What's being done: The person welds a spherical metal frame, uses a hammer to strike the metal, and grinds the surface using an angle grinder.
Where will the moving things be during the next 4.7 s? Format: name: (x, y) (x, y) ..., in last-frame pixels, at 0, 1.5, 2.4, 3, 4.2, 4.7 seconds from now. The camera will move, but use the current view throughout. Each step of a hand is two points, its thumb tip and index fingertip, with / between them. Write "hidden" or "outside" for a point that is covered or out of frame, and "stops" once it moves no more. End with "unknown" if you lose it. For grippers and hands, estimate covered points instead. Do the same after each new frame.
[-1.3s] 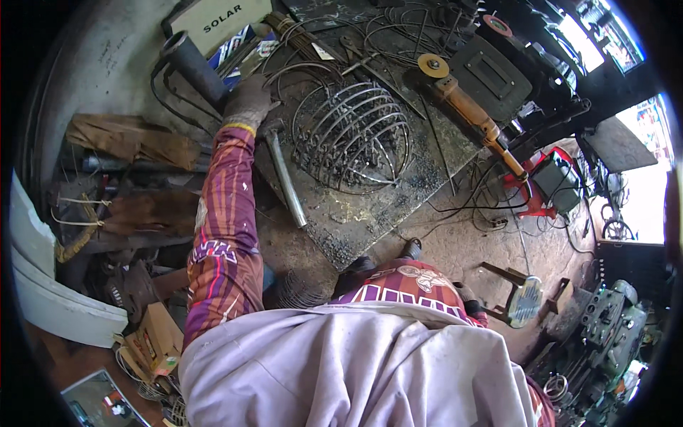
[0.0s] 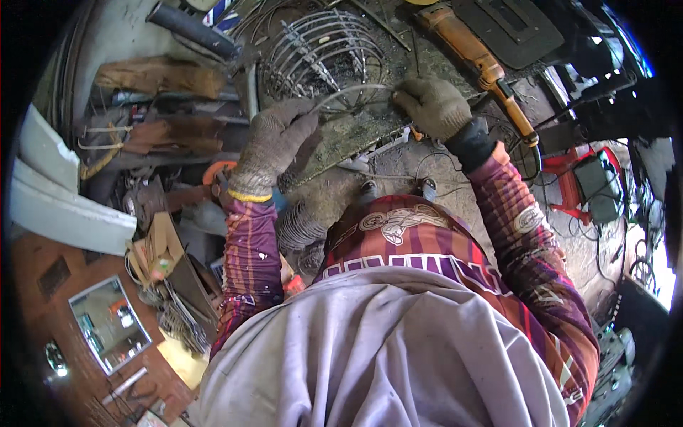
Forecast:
curved metal rod: (352, 88) (336, 65) (336, 68) (337, 71) (343, 81) (341, 77)
left hand: (314, 119)/(311, 107) (312, 121)/(301, 116) (300, 118)/(290, 113) (306, 119)/(296, 115) stops
right hand: (400, 94)/(402, 88) (393, 58)/(397, 51) (409, 68)/(406, 58) (394, 67)/(394, 61) stops

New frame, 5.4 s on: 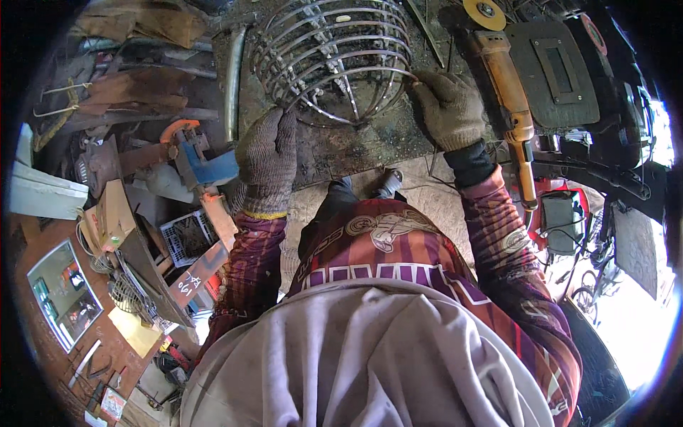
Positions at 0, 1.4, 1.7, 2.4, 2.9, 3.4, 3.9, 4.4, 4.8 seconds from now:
curved metal rod: (347, 72) (297, 102) (311, 90) (347, 61) (342, 64) (350, 68) (355, 68) (349, 76) (353, 76)
black welding electrode holder: (616, 177) (616, 177) (616, 177) (617, 176) (636, 207) hidden (587, 65) (494, 25) (485, 23)
left hand: (291, 118)/(278, 109) (277, 109)/(261, 100) (285, 111)/(273, 100) (287, 111)/(273, 103) (285, 114)/(270, 107) (292, 114)/(278, 105) (294, 113)/(283, 107) (293, 118)/(286, 106) (294, 120)/(284, 110)
right hand: (417, 85)/(418, 75) (603, 187)/(600, 186) (571, 160)/(582, 158) (589, 151)/(592, 163) (615, 164)/(614, 172) (634, 235)/(634, 219) (589, 151)/(599, 104) (543, 118)/(555, 62) (539, 122)/(552, 64)

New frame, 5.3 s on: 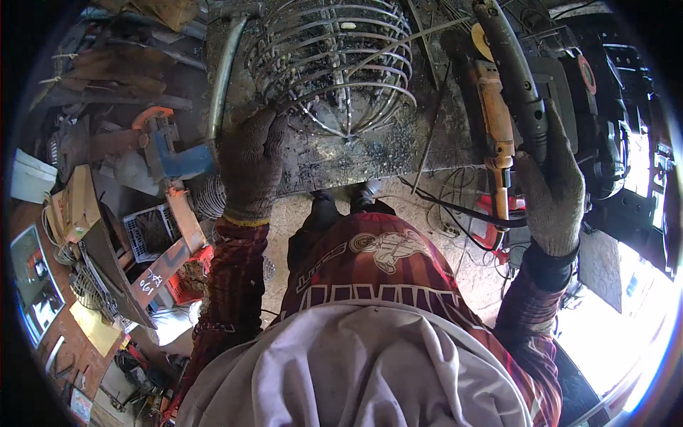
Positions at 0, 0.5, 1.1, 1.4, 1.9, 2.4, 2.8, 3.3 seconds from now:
black welding electrode holder: (515, 75) (515, 77) (524, 80) (573, 78) hidden (574, 59) (544, 64) (529, 61)
right hand: (525, 153)/(543, 108) (524, 154)/(543, 105) (526, 152)/(548, 102) (565, 152)/(581, 116) (640, 115)/(626, 87) (582, 140)/(591, 84) (551, 139)/(558, 83) (543, 140)/(552, 80)

